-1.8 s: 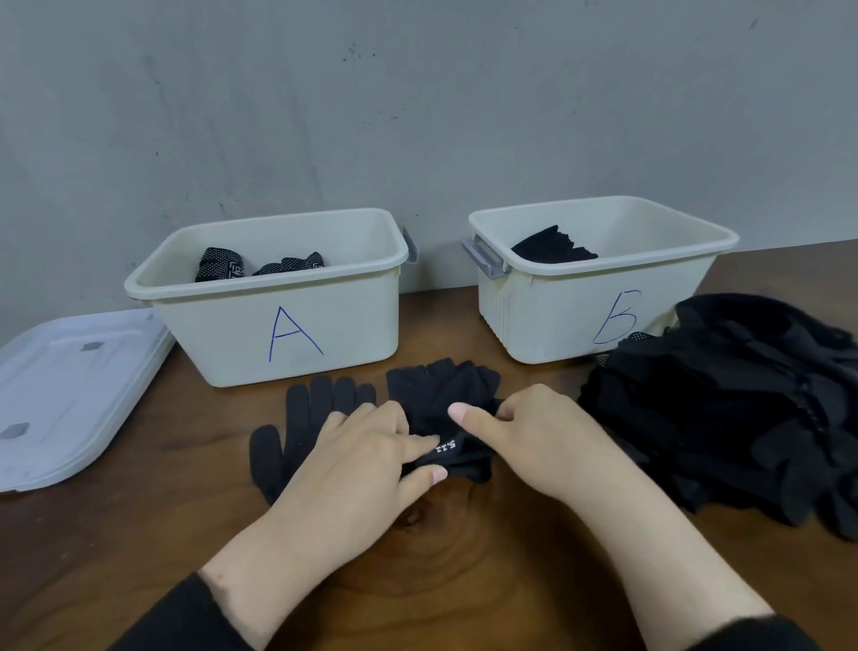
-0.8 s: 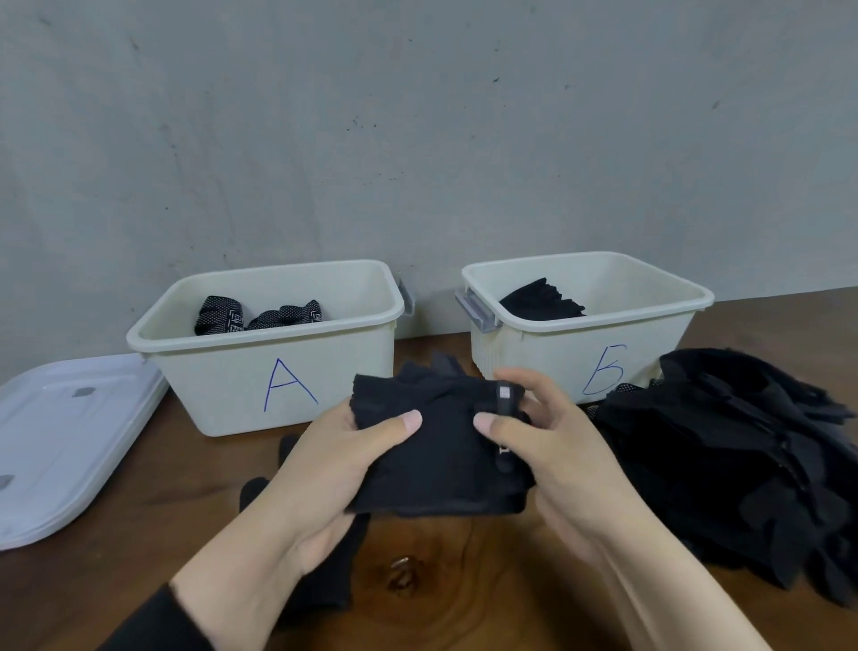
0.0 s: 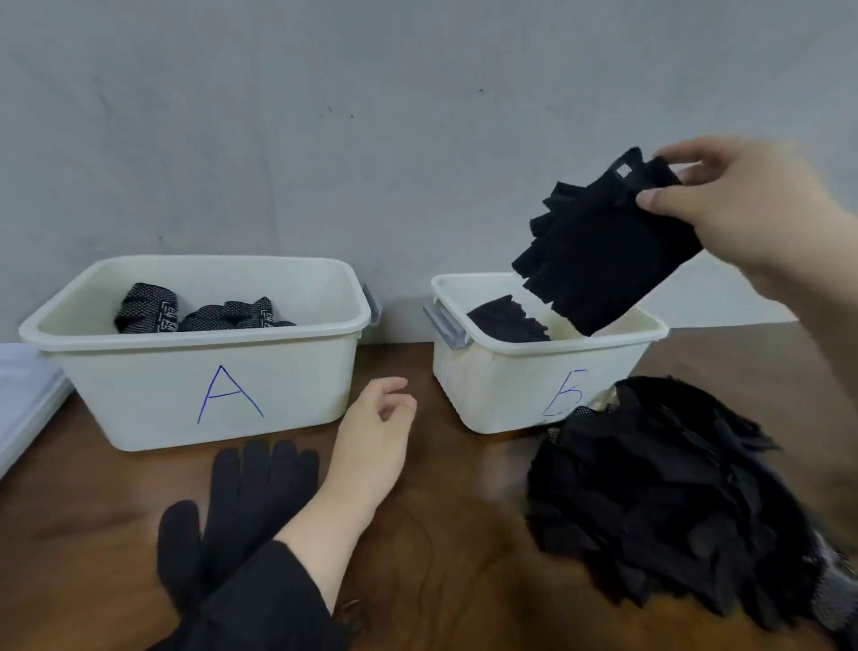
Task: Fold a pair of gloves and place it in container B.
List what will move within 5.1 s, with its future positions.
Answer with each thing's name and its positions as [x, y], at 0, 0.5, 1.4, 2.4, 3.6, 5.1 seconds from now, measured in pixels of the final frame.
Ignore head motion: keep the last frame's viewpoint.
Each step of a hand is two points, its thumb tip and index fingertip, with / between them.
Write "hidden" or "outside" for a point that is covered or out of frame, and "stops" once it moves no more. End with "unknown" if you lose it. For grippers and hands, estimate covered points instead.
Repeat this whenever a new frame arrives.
pair of black fingerless gloves: [606, 244] [513, 310] [510, 320] stops
pair of black fingerless gloves: hidden hidden hidden [686, 418] [719, 426] [701, 342]
left hand: [409, 398]/[412, 377] [414, 395]/[412, 368] [427, 405]/[426, 379] [607, 544]/[593, 479] [593, 528]/[581, 477] [578, 515]/[571, 470]
right hand: [636, 195]/[643, 158] [521, 298]/[533, 300] [507, 287]/[505, 306] [732, 431]/[729, 402] [758, 411]/[759, 421] [741, 329]/[757, 340]

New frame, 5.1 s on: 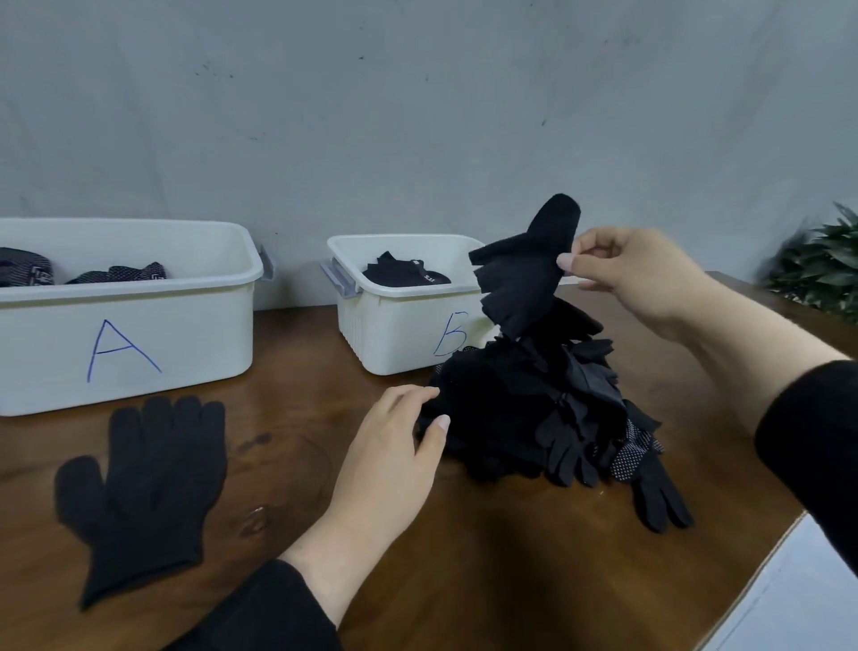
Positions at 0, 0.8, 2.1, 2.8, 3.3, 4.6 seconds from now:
pair of black fingerless gloves: [531, 273] [434, 319] [309, 399] [324, 420] [311, 438] [301, 423]
left hand: [441, 413]/[440, 384] [425, 397]/[432, 389] [243, 369]/[256, 391] [267, 470]/[263, 426] [253, 437]/[257, 432] [335, 465]/[336, 422]
right hand: [556, 260]/[567, 268] [448, 307]/[431, 314] [404, 343]/[336, 368] [379, 360]/[377, 365] [320, 491]/[341, 453] [378, 417]/[361, 405]

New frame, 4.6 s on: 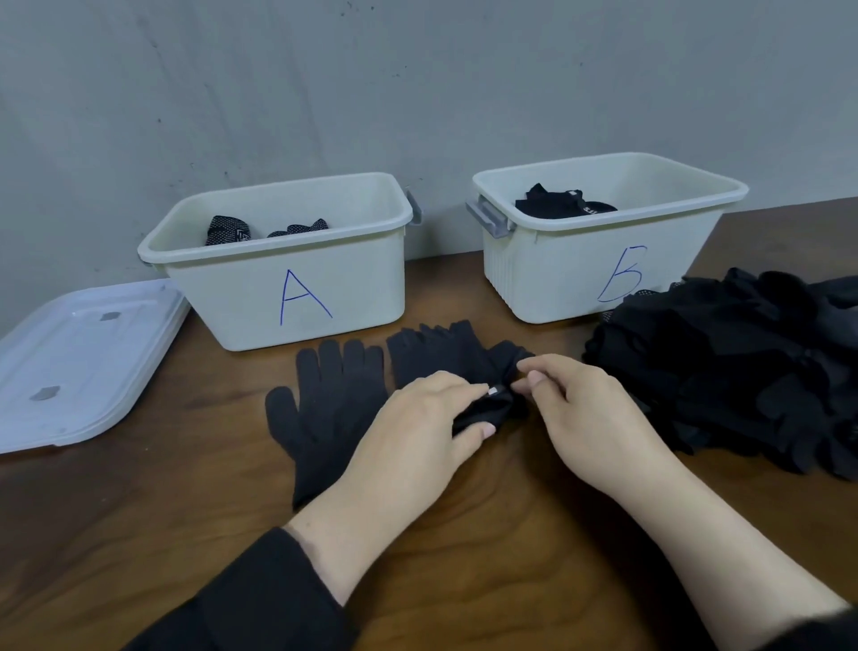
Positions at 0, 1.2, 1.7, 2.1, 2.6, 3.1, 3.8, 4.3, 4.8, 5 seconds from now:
pair of black fingerless gloves: [456, 369] [521, 356] [522, 312] [556, 311] [655, 92] [563, 201] stops
left hand: [494, 415]/[492, 371] [497, 420]/[535, 379] [501, 353]/[491, 321] [516, 325]/[488, 266] [471, 293]/[474, 275] [463, 291]/[466, 277] [488, 309]/[491, 297] [640, 368]/[628, 344] [634, 394]/[638, 374] [628, 382]/[641, 371]
right hand: [538, 367]/[518, 354] [548, 356]/[538, 327] [568, 324]/[555, 280] [603, 297]/[578, 288] [681, 56]/[676, 52] [579, 199]/[599, 198] [638, 120]/[630, 141] [802, 286]/[808, 273] outside outside

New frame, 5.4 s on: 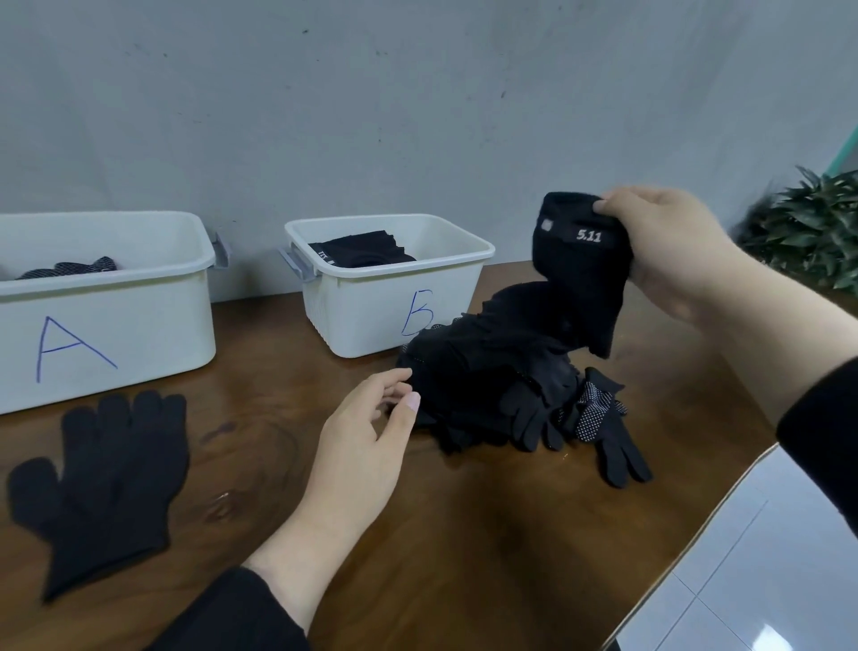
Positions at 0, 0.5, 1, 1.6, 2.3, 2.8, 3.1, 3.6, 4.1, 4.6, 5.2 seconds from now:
black fingerless 5.11 glove: [582, 264] [453, 418] [354, 387] [233, 445] [228, 447] [249, 447] [279, 431] [257, 449] stops
black fingerless 5.11 glove: [526, 311] [526, 311] [526, 311] [526, 311] [526, 311] [526, 311] [526, 311] [527, 343] [514, 278] [321, 387] [210, 413]
left hand: [410, 394]/[416, 375] [420, 399]/[425, 379] [320, 388]/[327, 353] [234, 464]/[237, 452] [256, 477]/[255, 436] [269, 467]/[266, 429] [322, 463]/[321, 469] [344, 460]/[349, 442] [320, 435]/[330, 405] [253, 375]/[282, 366] [205, 359]/[195, 321]
right hand: [595, 206]/[587, 218] [447, 379]/[439, 388] [508, 363]/[489, 346] [269, 509]/[269, 452] [298, 473]/[289, 453] [323, 447]/[313, 423] [467, 387]/[472, 357] [545, 362]/[542, 351] [606, 261]/[578, 265] [406, 336]/[372, 334] [281, 513]/[260, 394]

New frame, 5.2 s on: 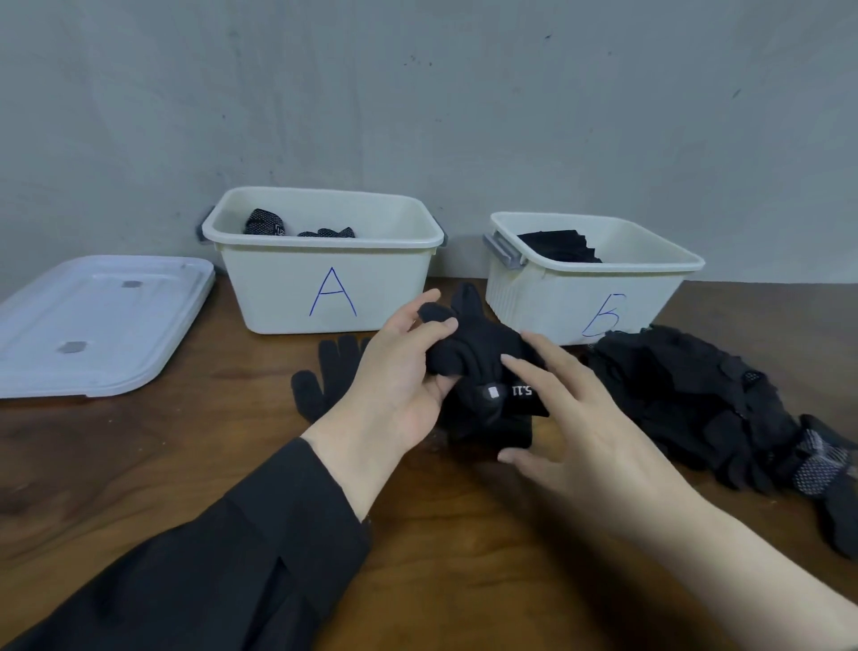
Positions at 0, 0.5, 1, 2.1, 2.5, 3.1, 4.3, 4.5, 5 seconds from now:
black fingerless 5.11 glove: [493, 432] [493, 432] [493, 432] [493, 432] [542, 352] [555, 326] [594, 252] [654, 177] [564, 187]
black fingerless 5.11 glove: [483, 362] [527, 299] [468, 381] [492, 383] [509, 362] [515, 343] [585, 255] [653, 173] [566, 181]
left hand: [454, 320]/[445, 288] [394, 298]/[396, 286] [385, 318]/[397, 304] [481, 416]/[478, 384] [481, 386]/[469, 339] [486, 361]/[492, 348] [474, 274]/[489, 272] [469, 291]/[481, 287] [460, 304]/[465, 298]
right hand: [500, 463]/[502, 358] [561, 287]/[565, 291] [494, 414]/[481, 384] [510, 366]/[534, 342] [522, 369]/[525, 330] [533, 350]/[541, 306] [631, 255]/[617, 249] [697, 153]/[690, 157] [600, 165]/[605, 165]

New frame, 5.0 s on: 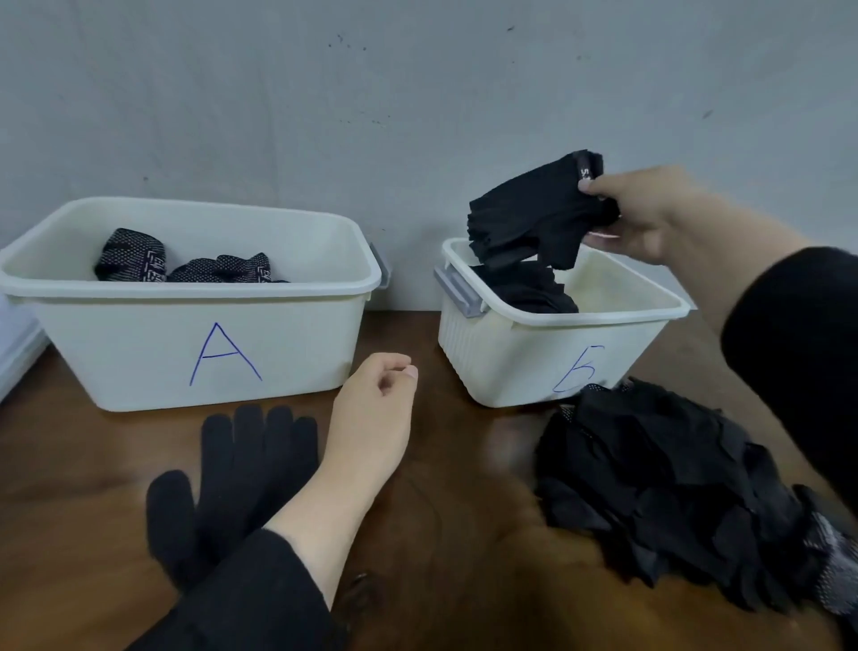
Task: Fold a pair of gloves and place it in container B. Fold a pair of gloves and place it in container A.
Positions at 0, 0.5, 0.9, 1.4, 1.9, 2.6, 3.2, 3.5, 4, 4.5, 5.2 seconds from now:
black fingerless 5.11 glove: [536, 217] [523, 282] stops
black fingerless 5.11 glove: [536, 208] [523, 273] [516, 282] [526, 277] stops
black glove with white grip dots: hidden hidden hidden hidden [683, 475] [823, 378] [586, 545] [483, 398] [397, 500] [371, 453] [224, 528]
left hand: [405, 363]/[412, 353] [411, 367]/[413, 357] [414, 369]/[415, 358] [512, 416]/[507, 393] [614, 540]/[610, 489] [589, 497]/[591, 466] [500, 531]/[517, 539] [258, 508]/[271, 519] [197, 532]/[210, 550] [67, 469]/[100, 454] [131, 475]/[159, 474]
right hand: [576, 190]/[583, 191] [539, 236]/[558, 228] [502, 245]/[487, 257] [713, 299]/[688, 319] [703, 500]/[682, 434] outside/[848, 294] [579, 432]/[538, 432] [513, 311]/[514, 324] [401, 618]/[389, 556] [396, 372]/[393, 391] outside/[227, 576]

